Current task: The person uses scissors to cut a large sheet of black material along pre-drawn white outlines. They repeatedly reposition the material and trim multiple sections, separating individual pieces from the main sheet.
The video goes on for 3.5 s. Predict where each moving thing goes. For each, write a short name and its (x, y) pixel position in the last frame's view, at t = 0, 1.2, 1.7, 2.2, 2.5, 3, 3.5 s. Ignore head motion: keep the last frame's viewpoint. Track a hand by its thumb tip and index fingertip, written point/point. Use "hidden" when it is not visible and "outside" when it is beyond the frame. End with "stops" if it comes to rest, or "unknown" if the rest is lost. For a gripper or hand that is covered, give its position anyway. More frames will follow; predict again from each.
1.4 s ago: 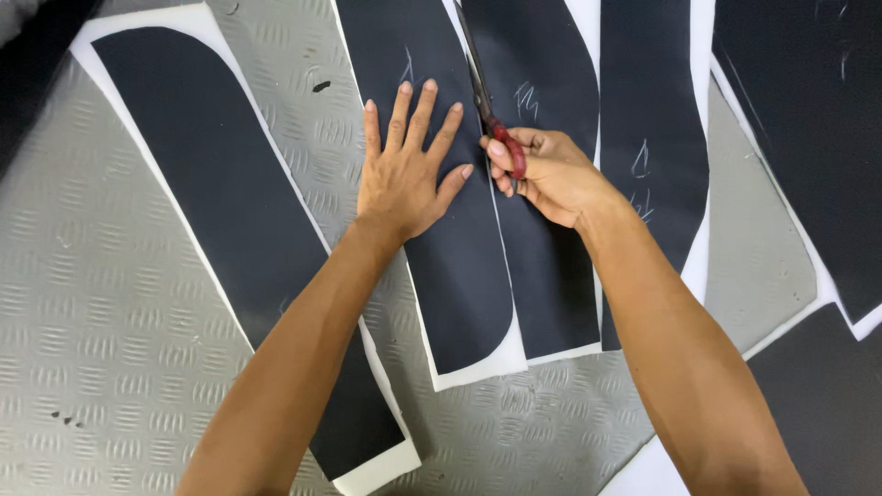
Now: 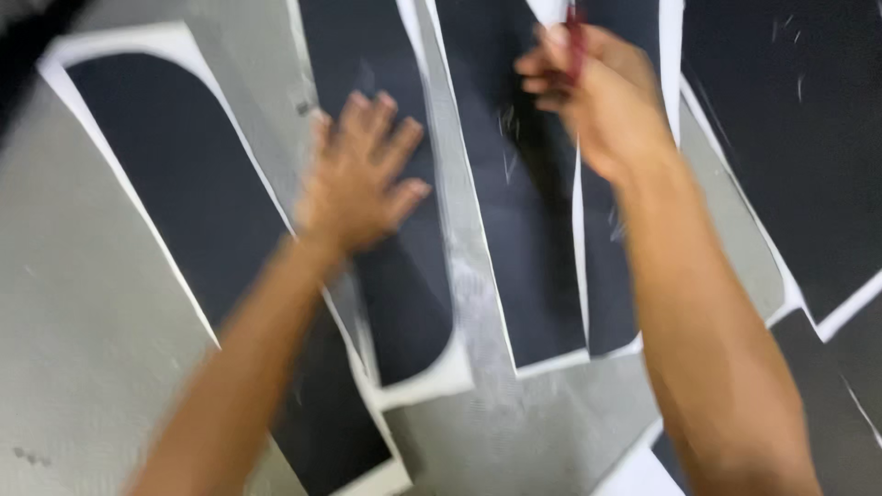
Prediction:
red-handled scissors: (573, 39) (520, 485) (527, 455) (522, 442) (533, 405) (549, 362) (557, 350)
black foam-backed strip with rounded corner: (382, 172) (381, 205) stops
left hand: (427, 187)/(417, 119) (547, 321)/(559, 257) (541, 318)/(556, 255) (541, 316)/(553, 255) (543, 317)/(550, 245) (542, 318)/(541, 236) (542, 313)/(538, 232)
right hand: (555, 43)/(540, 46) outside/(502, 492) (514, 486)/(510, 445) (508, 483)/(507, 447) (521, 446)/(513, 420) (555, 395)/(531, 384) (569, 378)/(540, 368)

